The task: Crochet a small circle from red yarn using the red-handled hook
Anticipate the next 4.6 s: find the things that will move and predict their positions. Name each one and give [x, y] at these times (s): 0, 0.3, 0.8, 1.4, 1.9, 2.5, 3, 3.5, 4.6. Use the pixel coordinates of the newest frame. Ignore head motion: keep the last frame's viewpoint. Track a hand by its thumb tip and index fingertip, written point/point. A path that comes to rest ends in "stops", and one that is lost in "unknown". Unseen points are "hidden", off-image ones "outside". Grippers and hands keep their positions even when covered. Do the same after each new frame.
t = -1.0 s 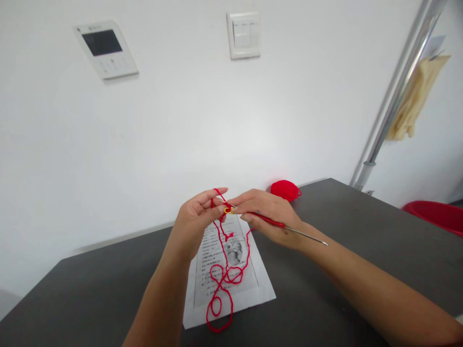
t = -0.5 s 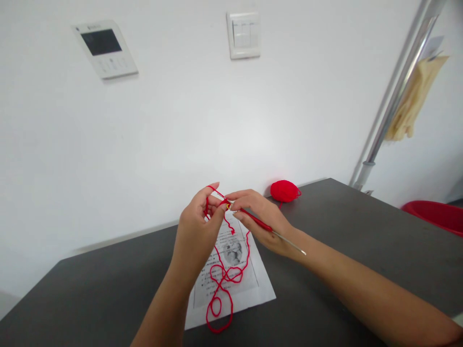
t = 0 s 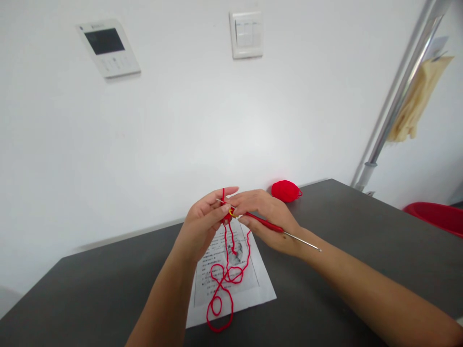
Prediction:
red-handled crochet hook: [268, 224] [274, 224] [279, 213] [285, 220] [284, 226] [283, 224] [278, 235] [281, 231] [285, 236]
red yarn crochet piece with yellow stitch marker: [228, 212] [229, 213] [211, 214] [222, 210] [228, 210] [226, 210] [226, 214] [224, 215] [232, 219]
left hand: [235, 204]/[237, 189] [233, 211]/[238, 190] [214, 209]/[226, 197] [227, 208]/[227, 195] [230, 209]/[230, 195] [229, 209]/[225, 197] [228, 213]/[225, 198] [227, 213]/[226, 197] [233, 215]/[233, 203]
right hand: [240, 219]/[232, 217] [243, 223]/[233, 221] [249, 215]/[241, 214] [249, 222]/[244, 218] [248, 223]/[240, 222] [249, 222]/[241, 223] [247, 230]/[236, 229] [252, 228]/[241, 231] [255, 236]/[240, 231]

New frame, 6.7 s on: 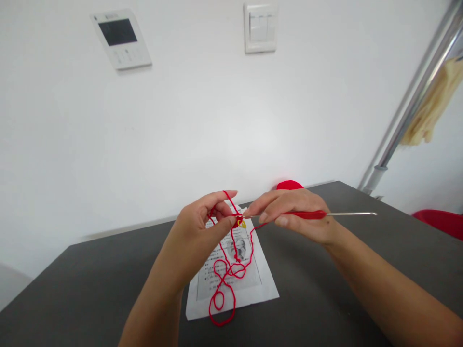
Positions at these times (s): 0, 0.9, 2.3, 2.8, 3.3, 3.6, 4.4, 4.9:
red-handled crochet hook: [304, 215] [303, 221] [290, 236] [287, 234] [287, 233] [296, 231] [308, 228] [299, 242]
red yarn crochet piece with yellow stitch marker: [238, 219] [234, 210] [255, 217] [254, 215] [248, 216] [242, 214] [236, 214] [234, 207]
left hand: [236, 215]/[236, 194] [230, 209]/[230, 188] [260, 211]/[260, 195] [259, 214]/[254, 192] [256, 215]/[250, 192] [245, 211]/[242, 192] [235, 209]/[234, 192] [227, 210]/[231, 192]
right hand: [275, 222]/[260, 227] [264, 219]/[252, 224] [262, 222]/[252, 217] [262, 222]/[251, 216] [260, 224]/[252, 218] [262, 224]/[252, 221] [271, 224]/[257, 229] [259, 230]/[249, 229]

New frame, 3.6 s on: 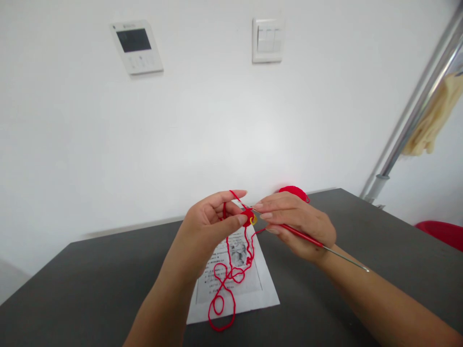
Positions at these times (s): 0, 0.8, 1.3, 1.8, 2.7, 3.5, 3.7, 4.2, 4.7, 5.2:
red-handled crochet hook: [302, 235] [314, 233] [305, 247] [312, 234] [309, 233] [308, 239] [311, 230] [322, 233] [321, 231] [316, 241]
red yarn crochet piece with yellow stitch marker: [248, 217] [242, 217] [239, 210] [242, 210] [247, 212] [246, 214] [244, 216] [243, 219] [243, 217] [241, 214]
left hand: [251, 214]/[248, 195] [241, 212]/[239, 195] [233, 212]/[236, 195] [233, 214]/[243, 200] [246, 208]/[242, 188] [249, 212]/[247, 188] [244, 212]/[244, 189] [238, 213]/[241, 195] [237, 213]/[237, 193] [232, 212]/[238, 192]
right hand: [268, 228]/[259, 224] [277, 228]/[263, 232] [265, 233]/[254, 232] [270, 226]/[260, 231] [272, 225]/[259, 226] [274, 234]/[260, 233] [277, 231]/[263, 234] [279, 228]/[269, 237] [275, 227]/[270, 231] [271, 225]/[263, 234]

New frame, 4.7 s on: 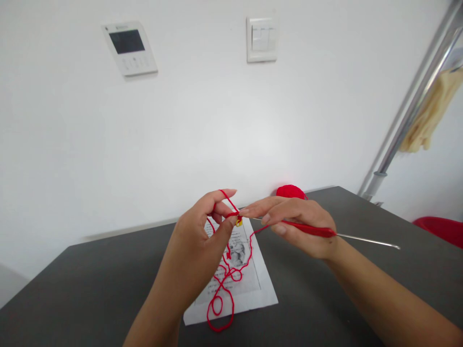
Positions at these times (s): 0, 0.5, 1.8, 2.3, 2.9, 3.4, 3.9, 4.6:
red-handled crochet hook: [314, 230] [310, 241] [301, 238] [277, 240] [280, 216] [284, 204] [285, 213] [281, 198]
red yarn crochet piece with yellow stitch marker: [238, 218] [237, 215] [248, 213] [246, 204] [236, 203] [235, 203] [233, 207] [236, 205]
left hand: [232, 214]/[233, 194] [227, 213]/[233, 193] [244, 211]/[237, 188] [240, 204]/[238, 184] [230, 200]/[234, 191] [233, 203]/[235, 193] [237, 208]/[238, 196] [235, 205]/[245, 200]
right hand: [269, 227]/[264, 231] [265, 225]/[257, 234] [266, 234]/[262, 227] [250, 222]/[247, 219] [250, 210]/[247, 214] [252, 203]/[253, 208] [252, 212]/[252, 210] [264, 194]/[264, 202]

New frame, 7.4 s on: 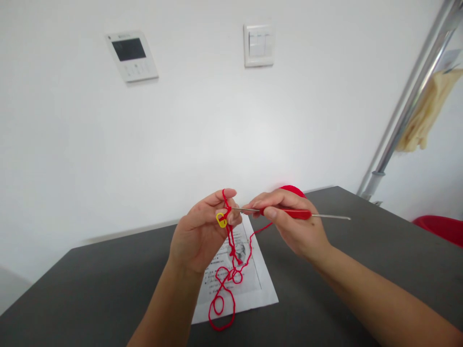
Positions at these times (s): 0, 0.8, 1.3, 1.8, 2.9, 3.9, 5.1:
red-handled crochet hook: [289, 213] [301, 210] [293, 241] [301, 227] [309, 219] [293, 244] [271, 234]
red yarn crochet piece with yellow stitch marker: [225, 215] [237, 213] [242, 214] [241, 212] [243, 220] [243, 216] [233, 202]
left hand: [227, 211]/[235, 196] [242, 210]/[241, 202] [249, 214]/[250, 195] [243, 209]/[243, 201] [242, 216]/[244, 205] [237, 215]/[249, 212] [225, 202]/[231, 191]
right hand: [263, 212]/[255, 212] [272, 206]/[267, 204] [256, 228]/[251, 229] [262, 222]/[258, 220] [271, 221]/[271, 228] [257, 229]/[251, 231] [246, 219]/[240, 218]

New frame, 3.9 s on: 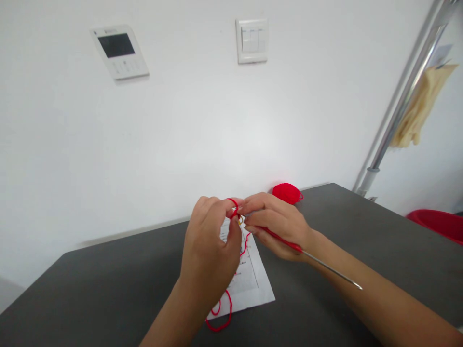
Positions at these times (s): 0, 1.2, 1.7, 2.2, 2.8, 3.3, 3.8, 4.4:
red-handled crochet hook: [287, 243] [265, 233] [260, 239] [269, 198] [273, 200] [272, 202] [280, 238] [280, 225]
red yarn crochet piece with yellow stitch marker: [237, 216] [227, 202] [230, 205] [231, 215] [228, 204] [227, 209] [234, 221] [236, 210]
left hand: [231, 215]/[243, 212] [219, 202]/[226, 190] [224, 205]/[231, 198] [234, 216]/[234, 208] [230, 203]/[230, 198] [229, 207]/[231, 196] [242, 223]/[244, 206] [238, 205]/[233, 187]
right hand: [250, 228]/[244, 231] [240, 219]/[234, 218] [242, 220]/[236, 225] [248, 198]/[250, 201] [253, 195]/[253, 199] [252, 200]/[250, 202] [247, 235]/[239, 234] [247, 219]/[239, 218]

